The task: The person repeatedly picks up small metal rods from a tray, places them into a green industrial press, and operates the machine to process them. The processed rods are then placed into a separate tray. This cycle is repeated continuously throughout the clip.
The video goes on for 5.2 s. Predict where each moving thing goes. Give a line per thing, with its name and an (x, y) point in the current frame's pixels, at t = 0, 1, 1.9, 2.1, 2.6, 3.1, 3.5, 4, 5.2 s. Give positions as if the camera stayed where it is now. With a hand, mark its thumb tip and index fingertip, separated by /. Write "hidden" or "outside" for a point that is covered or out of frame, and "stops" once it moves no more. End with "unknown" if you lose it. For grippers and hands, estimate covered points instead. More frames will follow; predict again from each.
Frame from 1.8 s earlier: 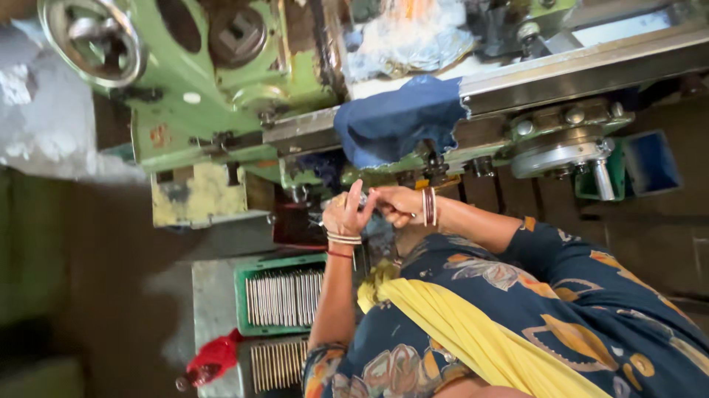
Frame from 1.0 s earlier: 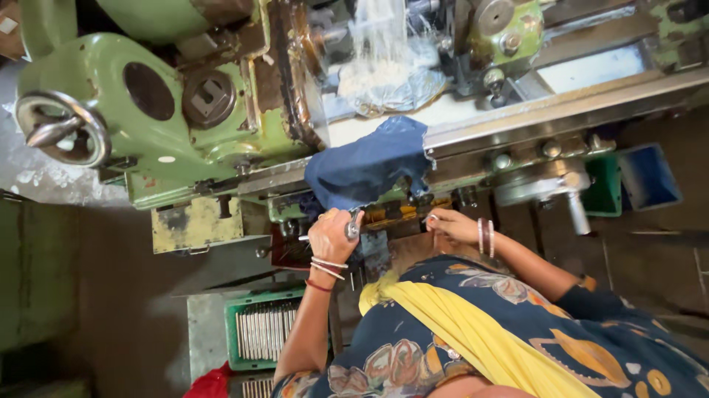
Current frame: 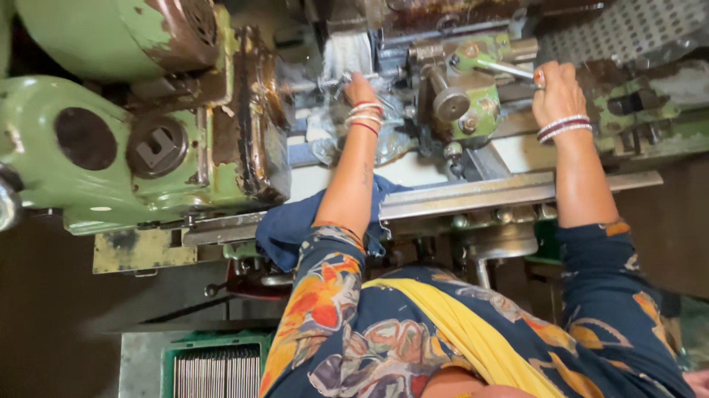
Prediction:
tailstock lever with black knob: (504, 70) (486, 74) (489, 72) (490, 71) (508, 65) (518, 63) (517, 68) (532, 57) (523, 58)
steel rod: (371, 76) (346, 82) (348, 80) (349, 80) (373, 73) hidden hidden hidden (361, 89)
steel rod: hidden (340, 92) (343, 91) (346, 91) (366, 86) (367, 81) (365, 80) (365, 95) (359, 72)
metal clamp collar (drive dog): (330, 82) (309, 82) (311, 81) (313, 81) (327, 79) hidden hidden hidden hidden
metal clamp collar (drive dog): (348, 77) (319, 78) (321, 79) (322, 76) (333, 70) hidden hidden hidden (323, 75)
left hand: (351, 60)/(362, 72) (318, 67)/(326, 71) (322, 66)/(325, 69) (324, 66)/(328, 68) (334, 49)/(348, 61) (329, 61)/(340, 65) (329, 63)/(339, 71) (334, 68)/(339, 70) (358, 58)/(359, 66)
right hand: (543, 88)/(539, 76) (519, 89)/(518, 83) (523, 89)/(522, 83) (526, 90)/(524, 82) (546, 76)/(545, 74) (557, 75)/(551, 74) (554, 88)/(549, 76) (569, 65)/(565, 63) unknown

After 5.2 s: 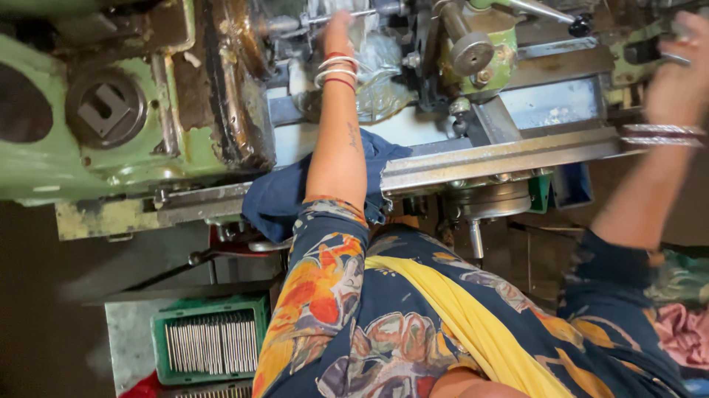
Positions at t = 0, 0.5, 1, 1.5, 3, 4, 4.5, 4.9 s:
steel rod: (349, 36) hidden hidden hidden (242, 282) (204, 349) (215, 344) hidden
metal clamp collar (drive dog): hidden hidden (163, 261) (265, 274) (261, 272) (352, 220) (341, 221) (353, 209)
small metal key wrench: hidden hidden (393, 234) (294, 267) hidden (361, 229) (350, 230) (362, 220)
left hand: outside/(345, 7) (397, 34)/(396, 33) (164, 251)/(161, 251) (275, 270)/(258, 264) (274, 279)/(260, 271) (201, 349)/(195, 345) (207, 353)/(201, 349) outside

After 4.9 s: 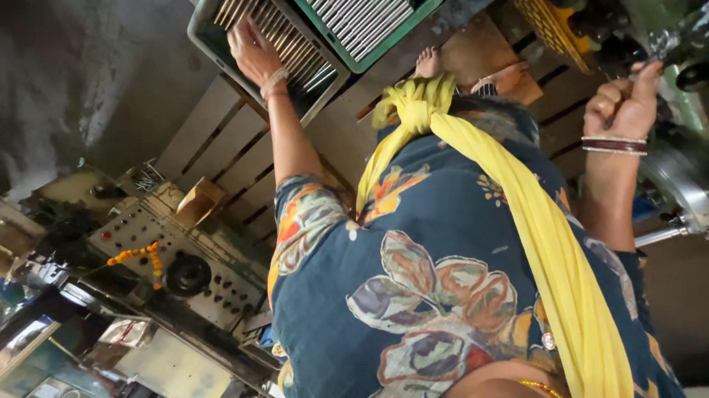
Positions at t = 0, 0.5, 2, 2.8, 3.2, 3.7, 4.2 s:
steel rod: hidden (288, 48) (485, 39) outside outside outside outside
metal clamp collar (drive dog): (661, 43) (680, 20) outside (546, 57) outside outside outside
small metal key wrench: (642, 66) (661, 50) (580, 7) (527, 67) outside hidden hidden
left hand: (256, 20)/(254, 15) (303, 50)/(299, 31) outside (593, 85)/(602, 72) outside outside outside
right hand: (662, 67)/(638, 75) (681, 50)/(655, 62) outside (540, 38)/(526, 71) outside outside outside

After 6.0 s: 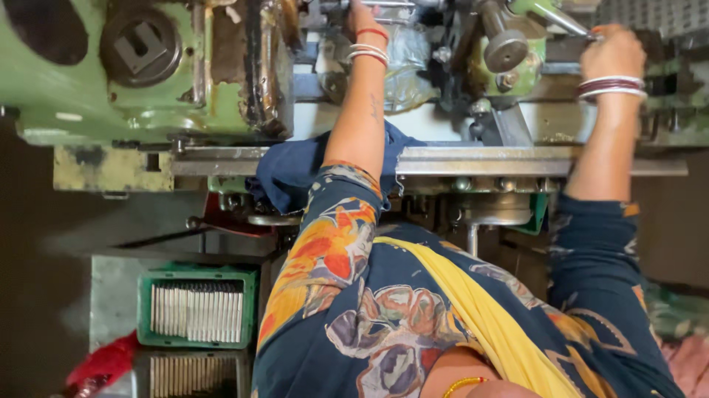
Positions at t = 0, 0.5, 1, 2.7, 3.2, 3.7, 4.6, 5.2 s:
tailstock lever with black knob: (559, 18) (585, 1) stops
steel rod: (384, 4) (380, 2) outside stops
steel rod: hidden hidden hidden hidden hidden (241, 353) (254, 304) (269, 250)
metal clamp collar (drive dog): hidden (342, 2) outside stops
metal clamp collar (drive dog): hidden hidden hidden (289, 203) (315, 191) (313, 196) (284, 199) (251, 217)
small metal key wrench: hidden hidden hidden (325, 192) (349, 184) (348, 186) (316, 196) (290, 205)
left hand: outside outside (425, 16)/(419, 3) unknown
right hand: (599, 43)/(594, 35) (692, 88)/outside (560, 179)/(565, 174) (323, 187)/(326, 190) (350, 179)/(355, 183) (348, 180)/(353, 184) (316, 189)/(320, 197) (290, 206)/(290, 208)

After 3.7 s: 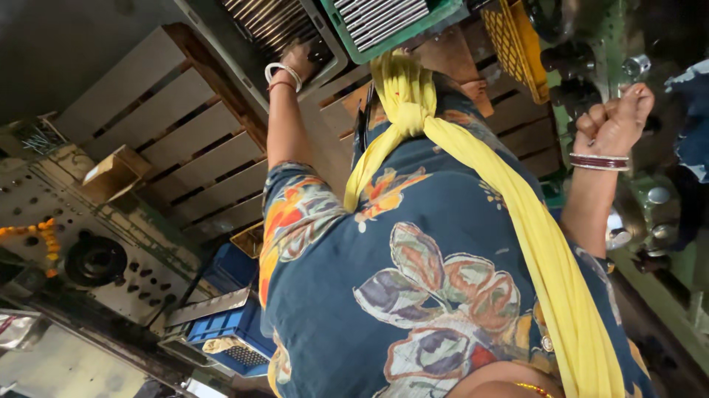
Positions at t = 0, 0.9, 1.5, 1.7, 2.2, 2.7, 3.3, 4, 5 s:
steel rod: (305, 50) (420, 58) (565, 68) (574, 76) (661, 39) (701, 38) hidden hidden outside
metal clamp collar (drive dog): (637, 66) (614, 21) (626, 13) (640, 22) (607, 78) (643, 75) outside outside outside
small metal key wrench: (626, 87) (631, 69) (635, 51) (622, 71) (592, 116) (625, 113) outside outside hidden
left hand: (314, 58)/(318, 40) outside (622, 48)/(651, 15) (660, 47)/(678, 28) (667, 128)/(657, 113) (700, 119)/(686, 95) outside outside outside
right hand: (641, 87)/(630, 93) (615, 47)/(598, 56) (633, 53)/(628, 53) (655, 59)/(653, 57) (627, 92)/(589, 122) (632, 107)/(608, 114) outside outside outside

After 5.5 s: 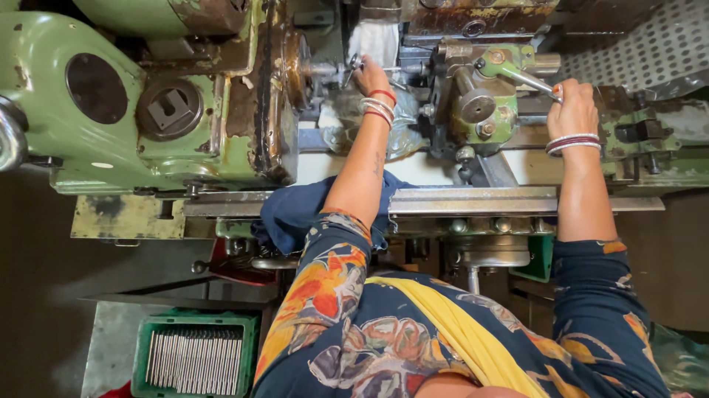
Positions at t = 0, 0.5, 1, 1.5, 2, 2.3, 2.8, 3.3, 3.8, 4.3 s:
tailstock lever with black knob: (528, 81) (526, 79) (519, 88) (534, 77) (538, 79) (528, 81) (527, 86) (543, 87) (543, 87) hidden
steel rod: (388, 70) (384, 70) (372, 72) (378, 88) (376, 84) (375, 86) (374, 88) (335, 158) (295, 229) (255, 301)
steel rod: (388, 85) (388, 82) (374, 71) (377, 76) (378, 67) (376, 69) (374, 72) (373, 70) hidden hidden
metal clamp collar (drive dog): (346, 72) (345, 72) (335, 72) (338, 84) (318, 84) (319, 88) (325, 83) (313, 106) (294, 141) (237, 292)
metal clamp collar (drive dog): (357, 62) (357, 64) (342, 59) (346, 71) (346, 71) (343, 71) (342, 72) (343, 72) hidden hidden
left hand: (359, 48)/(363, 56) (357, 47)/(359, 60) (345, 42)/(346, 42) (343, 48)/(356, 50) (338, 47)/(351, 44) (334, 44)/(351, 41) (338, 47)/(352, 44) (401, 86)/(391, 87) (316, 137)/(297, 118) (284, 271)/(267, 264)
right hand: (561, 99)/(559, 89) (561, 100)/(559, 92) (547, 108)/(553, 107) (568, 97)/(566, 90) (570, 94)/(566, 88) (563, 98)/(560, 99) (553, 116)/(560, 95) (673, 199)/(684, 187) (530, 242)/(537, 237) (315, 256)/(315, 263)

